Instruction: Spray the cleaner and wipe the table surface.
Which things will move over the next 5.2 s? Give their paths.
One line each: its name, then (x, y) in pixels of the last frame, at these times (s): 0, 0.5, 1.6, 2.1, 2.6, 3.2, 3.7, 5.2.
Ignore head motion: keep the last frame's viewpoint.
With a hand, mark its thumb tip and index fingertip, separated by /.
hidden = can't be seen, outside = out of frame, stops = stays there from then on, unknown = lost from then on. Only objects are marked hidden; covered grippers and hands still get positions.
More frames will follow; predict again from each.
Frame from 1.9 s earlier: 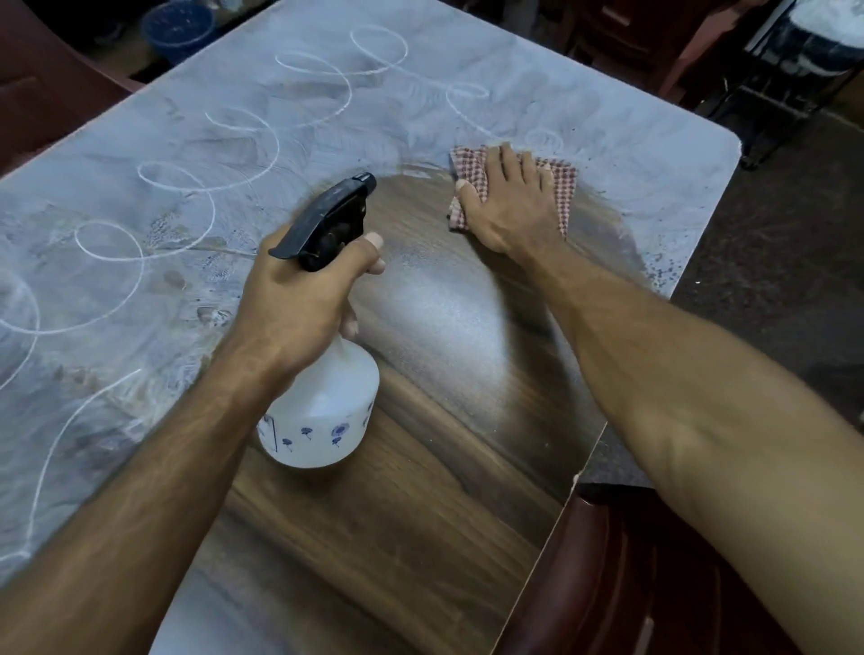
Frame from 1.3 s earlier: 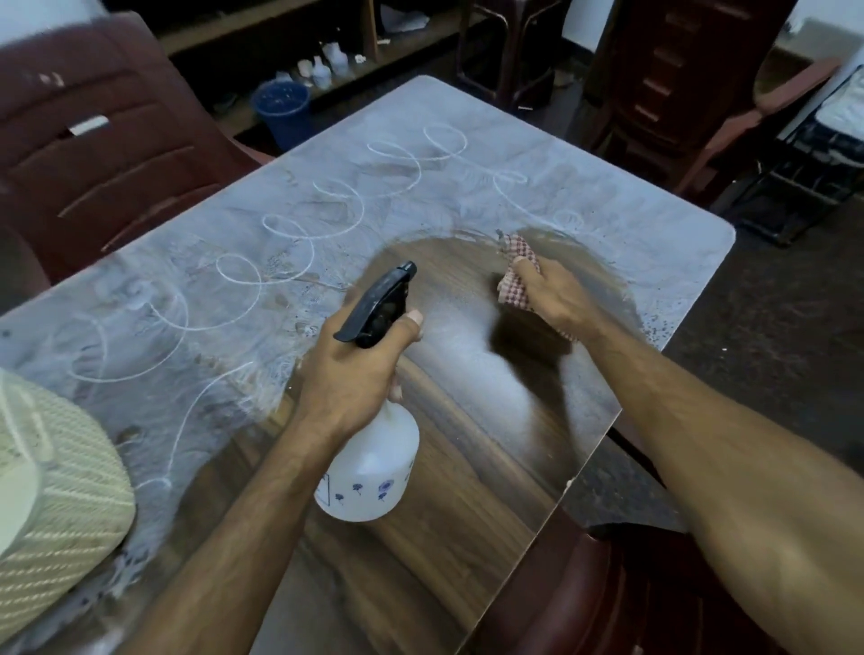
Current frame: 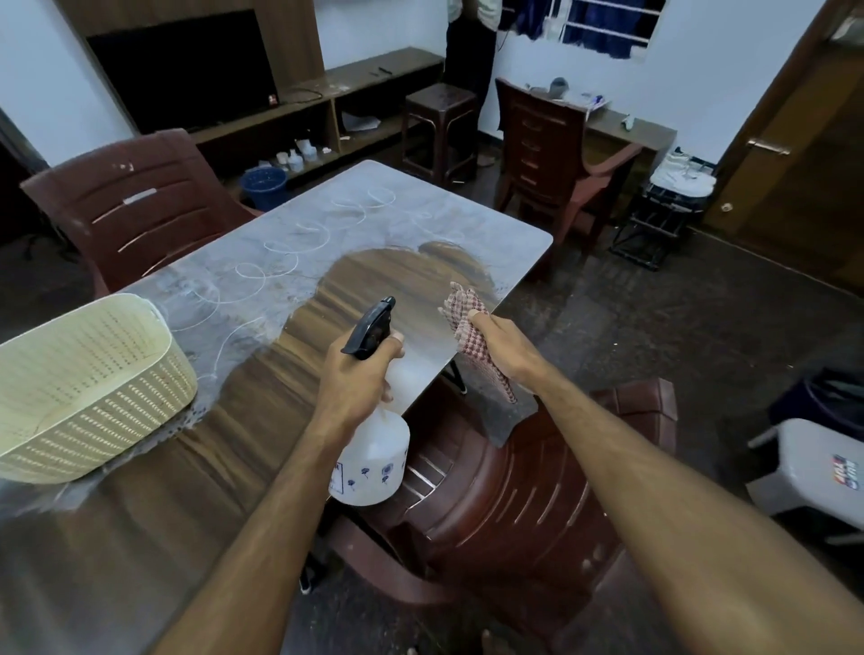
white spray bottle with black nozzle: (370, 429) (499, 416) (554, 333) (565, 318) (579, 287) (517, 255) (507, 274) (521, 293)
red and white checkered cloth: (471, 331) (575, 319) (601, 241) (561, 218) (554, 204) (530, 212) (515, 215) (501, 267)
left hand: (397, 332)/(398, 340) (518, 324)/(506, 338) (542, 276)/(539, 287) (536, 270)/(538, 277) (548, 249)/(552, 256) (491, 215)/(496, 221) (479, 236)/(487, 246) (486, 261)/(485, 264)
right hand: (469, 313)/(466, 335) (575, 293)/(553, 316) (595, 223)/(583, 237) (551, 202)/(546, 218) (544, 191)/(543, 207) (523, 196)/(522, 220) (505, 200)/(501, 220) (504, 277)/(480, 266)

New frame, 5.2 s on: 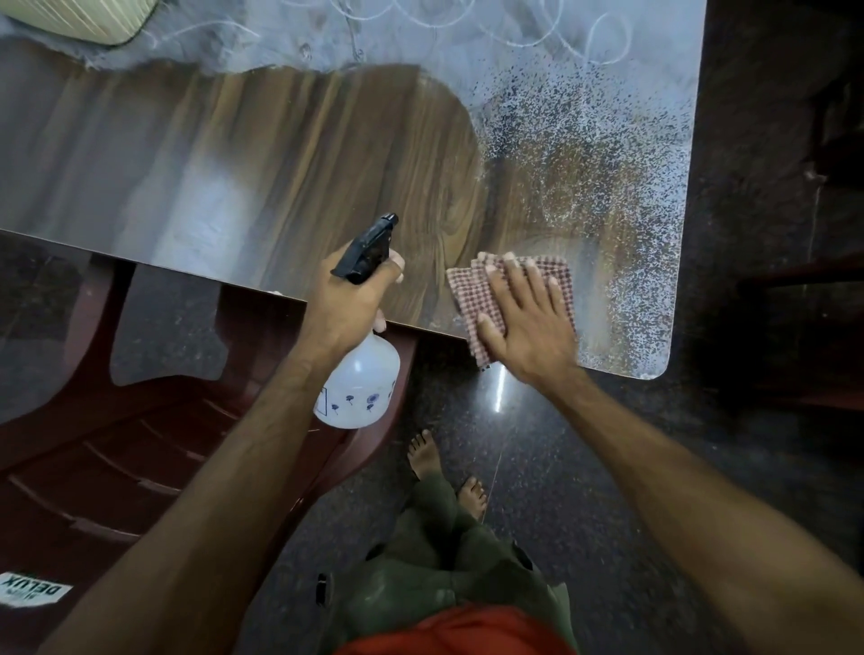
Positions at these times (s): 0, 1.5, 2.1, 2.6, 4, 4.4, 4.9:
white spray bottle with black nozzle: (359, 351) (460, 284) (519, 266) (528, 253) (500, 208) (464, 198) (423, 158)
red and white checkered cloth: (510, 304) (567, 295) (607, 307) (632, 237) (569, 203) (576, 141) (558, 133)
left hand: (395, 259)/(395, 262) (523, 202)/(519, 209) (582, 182)/(573, 191) (586, 169)/(577, 177) (527, 110)/(517, 120) (487, 111)/(484, 119) (449, 67)/(452, 71)
right hand: (484, 317)/(496, 269) (530, 298)/(554, 255) (571, 315)/(587, 272) (595, 233)/(617, 196) (538, 219)/(544, 174) (536, 137)/(560, 103) (521, 129)/(545, 95)

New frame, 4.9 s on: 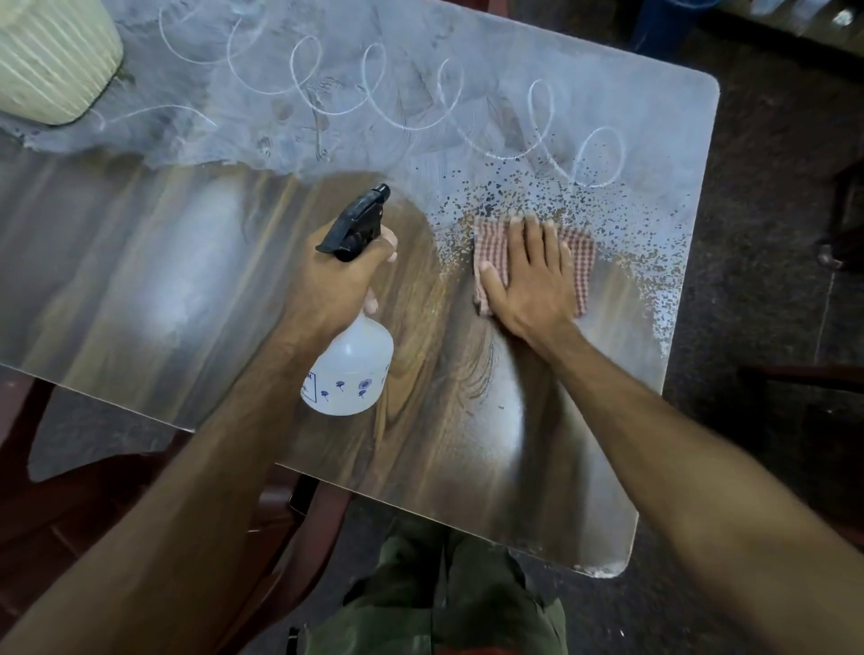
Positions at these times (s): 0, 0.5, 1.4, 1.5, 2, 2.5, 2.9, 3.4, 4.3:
white spray bottle with black nozzle: (350, 335) (320, 309) (383, 334) (407, 336) (509, 302) (511, 288) (503, 287) (498, 314) (495, 308)
red and white checkered cloth: (532, 267) (500, 301) (569, 266) (538, 290) (589, 326) (613, 324) (621, 321) (625, 271) (602, 288)
left hand: (388, 234)/(391, 240) (361, 206)/(363, 217) (441, 251)/(443, 259) (469, 254)/(467, 262) (576, 202)/(567, 221) (553, 186)/(544, 205) (532, 183)/(533, 208) (524, 210)/(520, 227) (515, 206)/(516, 211)
right hand: (489, 262)/(521, 221) (462, 306)/(483, 257) (524, 254)/(563, 220) (500, 292)/(528, 248) (555, 332)/(576, 285) (577, 330)/(593, 281) (585, 328)/(600, 278) (586, 276)/(606, 231) (571, 303)/(573, 252)

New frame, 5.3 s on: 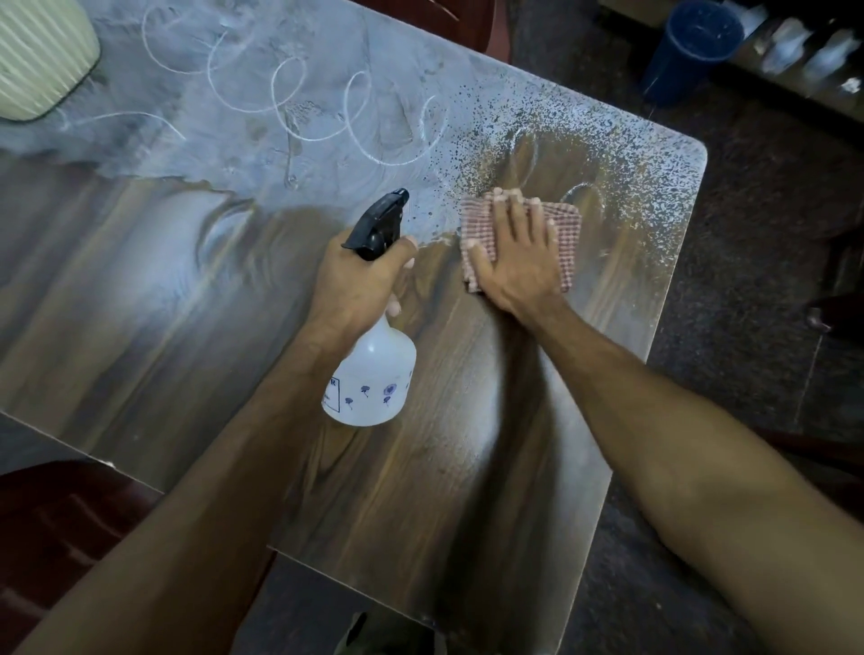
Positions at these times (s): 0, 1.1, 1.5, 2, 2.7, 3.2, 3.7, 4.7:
white spray bottle with black nozzle: (371, 340) (432, 346) (507, 326) (566, 293) (564, 284) (569, 283) (588, 299) (617, 266)
red and white checkered cloth: (520, 243) (494, 324) (584, 226) (635, 206) (640, 175) (666, 174) (629, 230) (635, 155)
left hand: (409, 238)/(400, 256) (448, 235)/(448, 238) (530, 215)/(519, 222) (605, 181)/(586, 195) (591, 182)/(580, 192) (595, 183)/(584, 191) (614, 197)/(604, 204) (633, 158)/(614, 161)
right hand: (475, 242)/(505, 203) (467, 354)/(458, 302) (547, 234)/(556, 187) (604, 212)/(612, 169) (600, 177)/(617, 139) (629, 177)/(645, 138) (602, 245)/(600, 196) (601, 167)/(603, 123)

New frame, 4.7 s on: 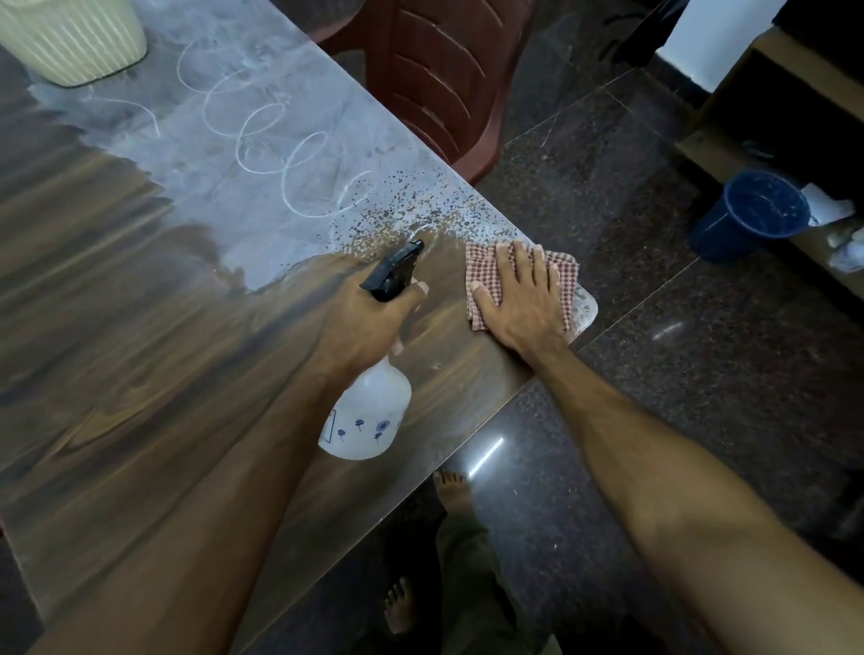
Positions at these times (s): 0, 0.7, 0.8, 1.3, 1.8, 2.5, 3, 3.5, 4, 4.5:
white spray bottle with black nozzle: (370, 378) (425, 320) (427, 315) (407, 297) (357, 258) (329, 295) (289, 279) (241, 318) (218, 336) (191, 347)
red and white checkered cloth: (521, 288) (513, 276) (499, 304) (491, 250) (466, 223) (462, 224) (461, 220) (462, 219) (451, 215) (412, 210)
left hand: (420, 285)/(415, 281) (462, 237)/(460, 238) (463, 230)/(457, 242) (434, 213)/(429, 223) (379, 170)/(375, 161) (357, 205)/(350, 222) (296, 192)/(295, 195) (227, 230)/(232, 238) (204, 247)/(207, 261) (171, 255)/(177, 270)
right hand: (478, 286)/(504, 247) (477, 283)/(490, 240) (467, 319)/(474, 272) (455, 258)/(468, 215) (431, 230)/(448, 189) (426, 232)/(442, 192) (427, 230)/(443, 192) (426, 230)/(442, 191) (416, 228)/(434, 191) (374, 223)/(394, 183)

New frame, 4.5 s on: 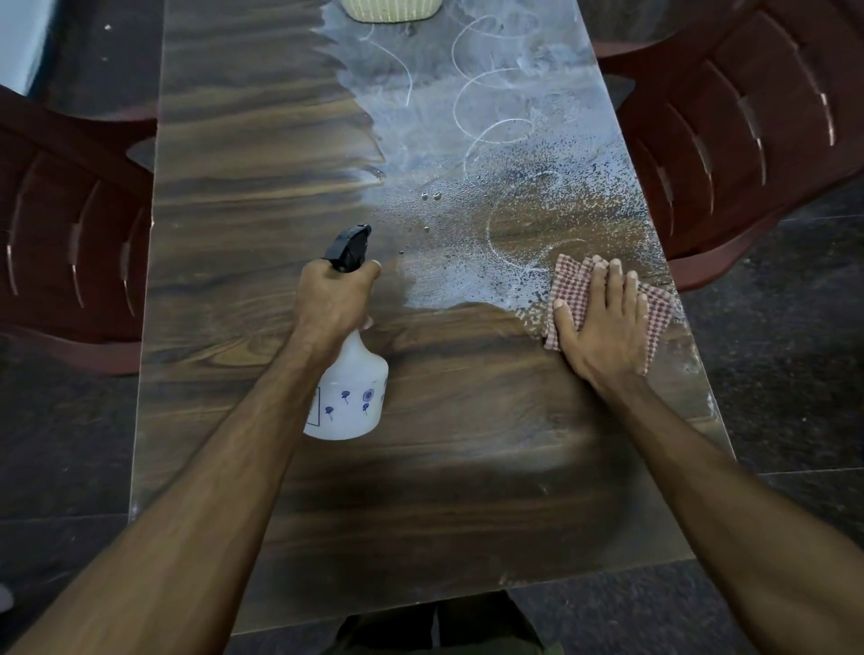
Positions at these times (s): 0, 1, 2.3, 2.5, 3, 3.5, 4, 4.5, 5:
white spray bottle with black nozzle: (347, 358) (317, 277) (385, 256) (442, 262) (523, 263) (534, 233) (493, 219) (449, 198) (421, 194)
red and white checkered cloth: (607, 309) (444, 321) (495, 267) (553, 227) (618, 252) (617, 216) (597, 219) (548, 196) (521, 151)
left hand: (374, 263)/(372, 280) (353, 181)/(350, 186) (416, 166)/(413, 170) (474, 169)/(466, 176) (558, 168)/(541, 176) (559, 141)/(556, 139) (517, 124)/(503, 135) (471, 108)/(466, 113) (440, 106)/(435, 114)
right hand: (561, 303)/(604, 268) (412, 333)/(428, 281) (470, 285)/(470, 236) (517, 232)/(532, 186) (588, 260)/(596, 214) (584, 224)/(591, 183) (564, 226)/(571, 182) (519, 208)/(525, 163) (486, 157)/(496, 116)

